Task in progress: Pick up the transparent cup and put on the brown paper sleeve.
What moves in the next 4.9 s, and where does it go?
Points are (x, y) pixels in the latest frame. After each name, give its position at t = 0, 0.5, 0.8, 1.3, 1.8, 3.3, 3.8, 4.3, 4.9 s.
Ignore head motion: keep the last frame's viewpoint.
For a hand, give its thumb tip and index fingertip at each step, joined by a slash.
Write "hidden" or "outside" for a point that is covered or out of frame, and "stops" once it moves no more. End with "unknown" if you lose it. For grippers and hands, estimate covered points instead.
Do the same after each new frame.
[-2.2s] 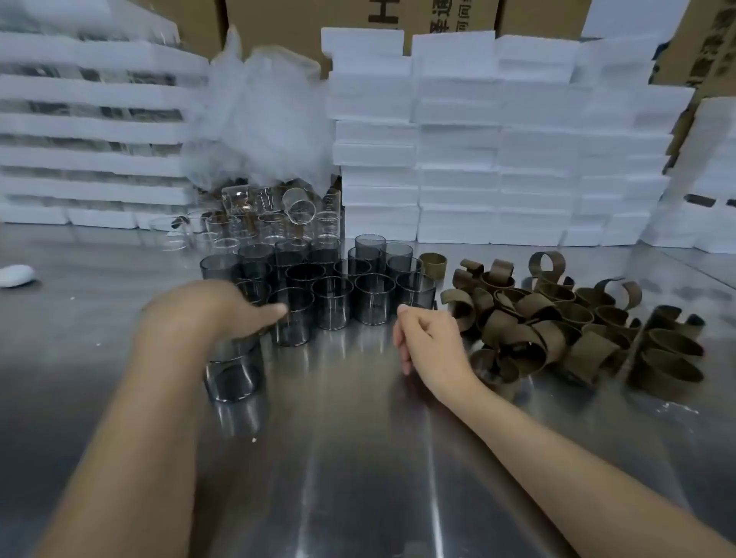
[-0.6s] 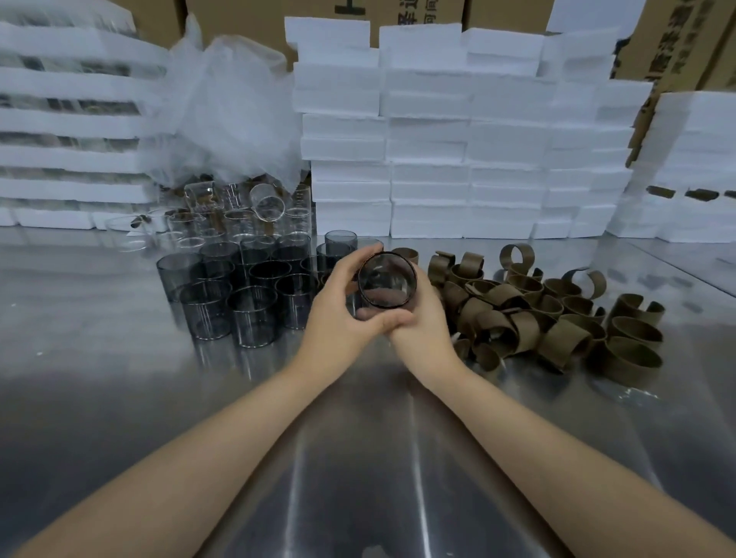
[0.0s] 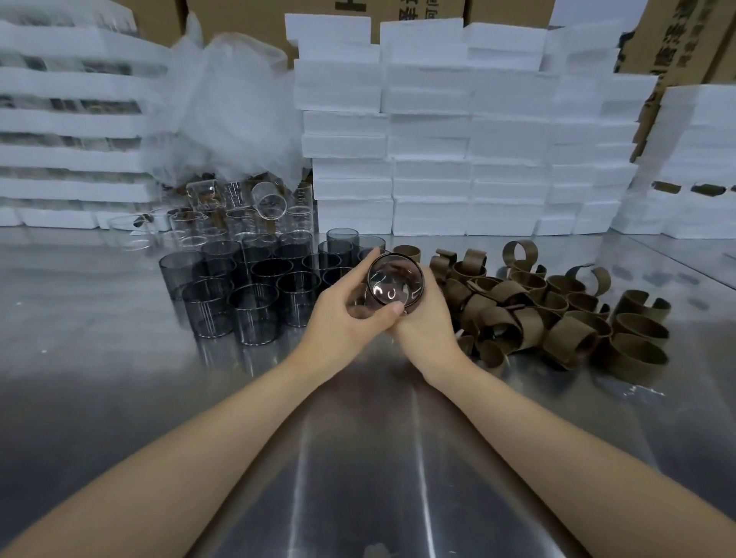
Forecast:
smoky transparent cup: (392, 284) (398, 288) (384, 300) (383, 303) (399, 294) (379, 296) (369, 291) (375, 301) (394, 310)
left hand: (396, 307)/(378, 250) (374, 274)/(391, 258) (382, 271)/(386, 271) (415, 300)/(385, 274) (403, 319)/(398, 268) (350, 241)/(390, 259) (400, 281)/(387, 268) (361, 249)/(384, 273) (389, 281)/(384, 244)
right hand: (368, 309)/(389, 268) (380, 324)/(393, 276) (373, 328)/(382, 273) (369, 321)/(383, 279) (382, 325)/(392, 282) (394, 267)/(378, 317) (394, 270)/(362, 301) (359, 297)/(345, 305) (369, 321)/(382, 315)

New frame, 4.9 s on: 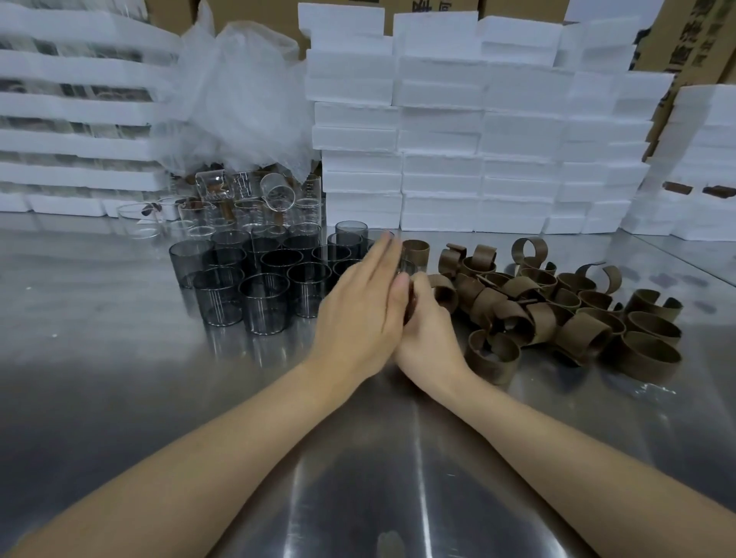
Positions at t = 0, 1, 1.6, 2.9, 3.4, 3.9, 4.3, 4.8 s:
smoky transparent cup: (406, 301) (397, 293) (422, 316) (386, 306) (401, 284) (388, 283) (390, 295) (410, 305)
brown paper sleeve: (440, 292) (440, 292) (440, 292) (440, 292) (440, 292) (435, 295) (441, 275) (446, 270)
left hand: (403, 272)/(398, 235) (386, 262)/(419, 278) (450, 314)/(434, 291) (359, 246)/(379, 239) (428, 295)/(370, 240) (384, 262)/(369, 244) (392, 269)/(400, 278) (407, 294)/(411, 272)
right hand: (380, 312)/(393, 307) (393, 321)/(385, 273) (461, 266)/(401, 271) (363, 329)/(393, 299) (423, 318)/(397, 309) (424, 316)/(437, 302) (438, 289)/(444, 277) (455, 266)/(448, 246)

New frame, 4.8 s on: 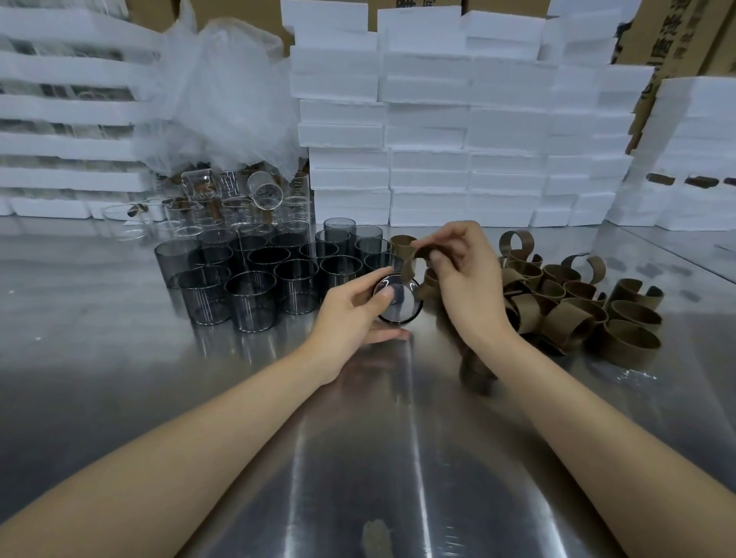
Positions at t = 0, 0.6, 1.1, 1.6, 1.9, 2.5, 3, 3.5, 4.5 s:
smoky transparent cup: (397, 299) (389, 293) (392, 294) (391, 278) (400, 274) (395, 281) (397, 276) (396, 283) (426, 212)
brown paper sleeve: (428, 262) (393, 269) (401, 280) (389, 260) (401, 253) (395, 276) (396, 257) (396, 284) (425, 214)
left hand: (393, 288)/(397, 267) (394, 285)/(400, 271) (381, 299)/(396, 272) (375, 277)/(389, 262) (375, 253)/(401, 262) (369, 257)/(382, 283) (403, 294)/(379, 247) (394, 318)/(386, 259) (374, 279)/(380, 255)
right hand: (440, 259)/(432, 240) (404, 263)/(391, 236) (413, 295)/(380, 248) (403, 253)/(385, 266) (416, 246)/(391, 253) (425, 252)/(397, 246) (417, 258)/(401, 245) (424, 264)/(388, 263) (433, 201)/(438, 203)

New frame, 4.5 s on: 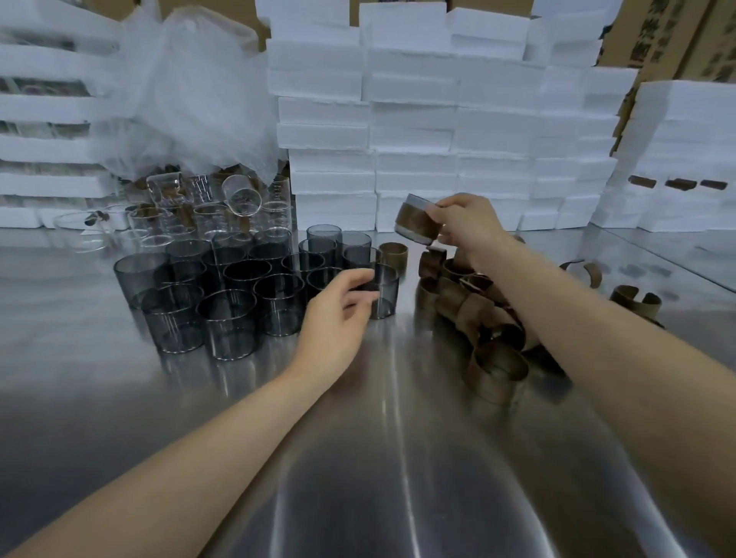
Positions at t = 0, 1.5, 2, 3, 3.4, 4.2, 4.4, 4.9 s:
smoky transparent cup: (420, 220) (377, 230) stops
brown paper sleeve: (419, 222) (377, 234) stops
smoky transparent cup: (377, 290) (386, 298) (383, 279) (380, 286) (364, 297) (370, 281) (386, 275) (387, 277)
left hand: (366, 295)/(372, 269) (373, 312)/(391, 294) (370, 302)/(391, 283) (358, 272)/(362, 267) (363, 269)/(356, 264) (389, 309)/(367, 263) (383, 302)/(366, 259) (357, 280)/(367, 255)
right hand: (426, 208)/(432, 210) (391, 318)/(394, 264) (362, 312)/(385, 263) (363, 316)/(374, 257) (351, 307)/(352, 254) (359, 295)/(364, 256) (367, 296)/(375, 252) (365, 311)/(380, 252)

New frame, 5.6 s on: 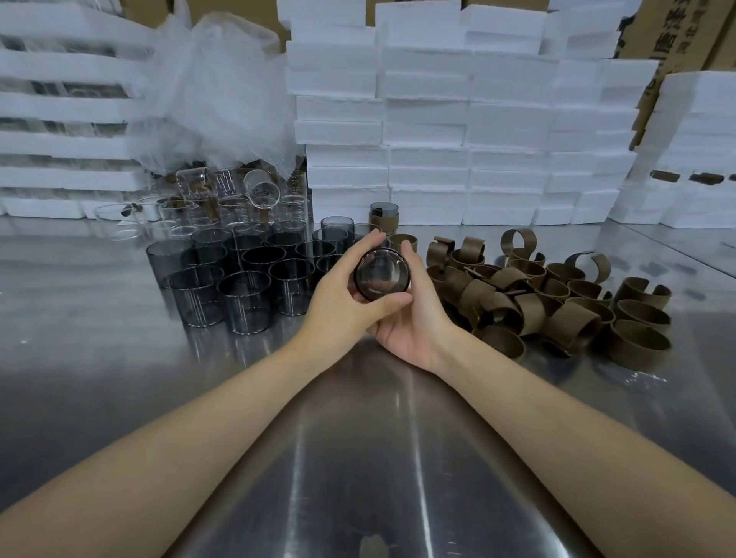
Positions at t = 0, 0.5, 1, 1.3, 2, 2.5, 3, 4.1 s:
smoky transparent cup: (381, 275) (380, 275) (367, 272) (364, 274) (376, 277) (378, 253) hidden (379, 271)
left hand: (406, 302)/(388, 234) (379, 252)/(381, 231) (404, 279)/(383, 245) (392, 259)/(379, 245) (347, 244)/(375, 231) (344, 257)/(360, 223) (394, 275)/(389, 227) (378, 263)/(392, 260)
right hand: (395, 243)/(349, 264) (384, 247)/(348, 283) (388, 242)/(348, 276) (390, 240)/(347, 280) (394, 238)/(357, 288) (355, 274)/(382, 243) (381, 275)/(366, 263) (387, 283)/(394, 224)

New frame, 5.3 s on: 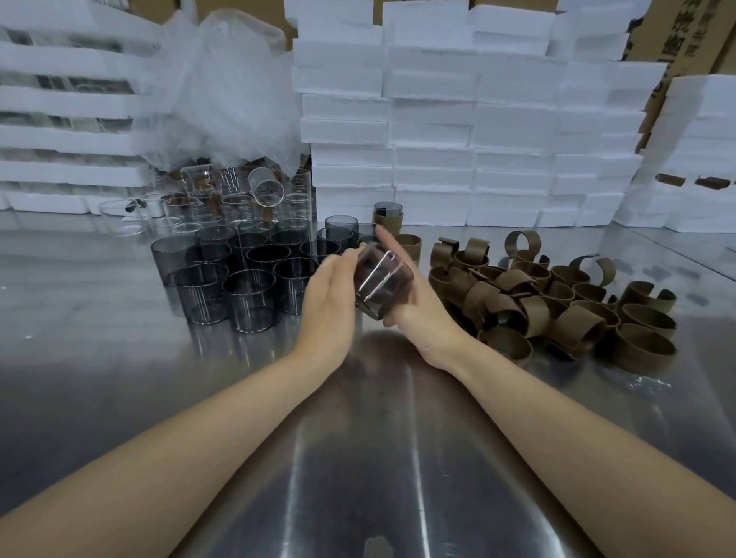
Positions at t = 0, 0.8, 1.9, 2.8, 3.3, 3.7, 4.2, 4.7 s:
smoky transparent cup: (381, 280) (379, 280) (377, 259) (385, 280) (386, 290) (386, 296) (391, 288) (389, 280)
brown paper sleeve: (440, 281) (440, 281) (440, 281) (418, 268) (417, 247) (408, 258) (393, 263) (390, 256)
left hand: (353, 248)/(379, 260) (389, 271)/(378, 221) (407, 278)/(354, 228) (390, 273)/(374, 247) (388, 271)/(381, 257) (387, 281)/(386, 263) (380, 259)/(398, 269) (382, 272)/(391, 258)
right hand: (376, 311)/(374, 232) (360, 300)/(368, 279) (384, 285)/(408, 213) (422, 266)/(410, 255) (433, 246)/(422, 259) (424, 261)/(420, 256) (402, 269)/(393, 246) (406, 255)/(399, 250)

